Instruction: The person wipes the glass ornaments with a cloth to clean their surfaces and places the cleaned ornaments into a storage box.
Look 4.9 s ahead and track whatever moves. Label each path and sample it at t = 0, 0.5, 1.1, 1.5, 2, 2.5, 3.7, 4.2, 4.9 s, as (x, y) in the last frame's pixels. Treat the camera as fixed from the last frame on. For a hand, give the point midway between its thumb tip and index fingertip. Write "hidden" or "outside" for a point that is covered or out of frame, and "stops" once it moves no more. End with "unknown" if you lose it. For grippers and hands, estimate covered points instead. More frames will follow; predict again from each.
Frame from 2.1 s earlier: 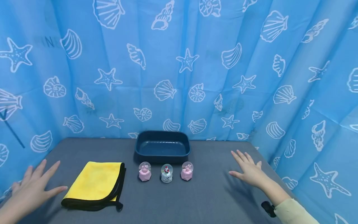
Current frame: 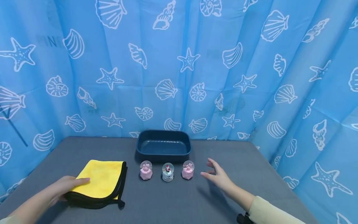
yellow cloth with black trim: (98, 182) (99, 180) (97, 176) (96, 173) (96, 171) (98, 171) (110, 162) (123, 158) (144, 154)
snow globe with pink base: (188, 170) (188, 170) (188, 170) (188, 170) (188, 171) (191, 168) (180, 159) (172, 156) (163, 156)
left hand: (88, 185) (96, 179) (96, 175) (94, 170) (95, 168) (95, 167) (108, 158) (121, 153) (147, 148)
right hand: (208, 166) (203, 167) (195, 169) (192, 169) (190, 172) (192, 169) (182, 159) (175, 153) (166, 158)

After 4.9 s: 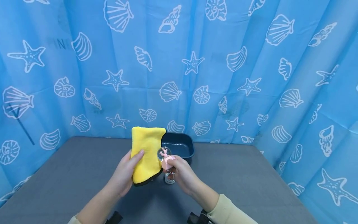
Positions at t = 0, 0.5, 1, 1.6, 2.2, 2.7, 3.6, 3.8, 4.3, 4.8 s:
yellow cloth with black trim: (147, 155) (160, 157) (155, 158) (147, 157) (155, 161) (152, 162) (146, 158) (150, 159) (153, 161) (145, 160)
snow globe with pink base: (166, 158) (165, 159) (164, 160) (161, 164) (165, 158) (159, 163) (163, 156) (165, 154) (165, 159) (162, 162)
left hand: (150, 149) (164, 148) (158, 145) (150, 143) (158, 146) (155, 151) (146, 145) (150, 145) (156, 148) (147, 146)
right hand: (169, 159) (166, 160) (162, 159) (161, 164) (168, 159) (164, 165) (169, 155) (170, 153) (166, 157) (165, 160)

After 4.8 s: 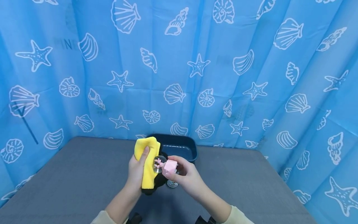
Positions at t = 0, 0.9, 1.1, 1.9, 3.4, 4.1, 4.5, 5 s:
yellow cloth with black trim: (148, 162) (158, 170) (157, 168) (161, 169) (154, 169) (159, 170) (157, 167) (152, 164)
snow globe with pink base: (166, 166) (168, 164) (168, 165) (176, 159) (169, 169) (171, 165) (169, 165) (173, 160)
left hand: (151, 149) (163, 155) (160, 155) (160, 153) (155, 154) (161, 153) (159, 152) (153, 149)
right hand: (169, 164) (170, 163) (170, 164) (178, 153) (168, 170) (171, 165) (170, 165) (177, 162)

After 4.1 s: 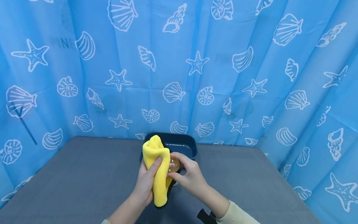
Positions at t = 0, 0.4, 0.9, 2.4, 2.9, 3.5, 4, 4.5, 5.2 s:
yellow cloth with black trim: (159, 169) (157, 167) (152, 163) (154, 167) (160, 168) (158, 167) (154, 165) (157, 167) (153, 166)
left hand: (161, 153) (158, 152) (153, 148) (156, 152) (165, 154) (163, 154) (157, 150) (162, 153) (157, 154)
right hand: (171, 164) (170, 164) (177, 161) (176, 163) (173, 165) (170, 164) (174, 164) (171, 164) (170, 167)

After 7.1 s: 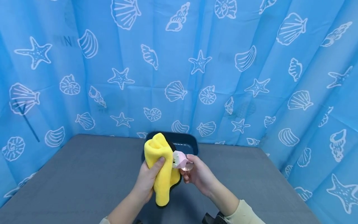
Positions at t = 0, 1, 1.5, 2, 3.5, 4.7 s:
yellow cloth with black trim: (162, 167) (159, 168) (161, 170) (162, 170) (165, 175) (158, 173)
snow globe with pink base: (183, 162) (179, 161) (176, 166) (180, 163) (179, 159) (178, 161)
left hand: (166, 155) (163, 154) (163, 154) (166, 155) (166, 157) (158, 157)

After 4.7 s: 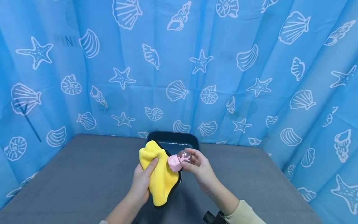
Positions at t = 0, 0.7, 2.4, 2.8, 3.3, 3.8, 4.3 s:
yellow cloth with black trim: (159, 172) (164, 175) hidden (117, 173) (113, 175) (114, 176) (118, 175)
snow globe with pink base: (180, 161) (179, 160) (167, 141) (163, 142) (161, 144) stops
right hand: (186, 155) (183, 151) (170, 137) (165, 140) (164, 142) (166, 143) (175, 135)

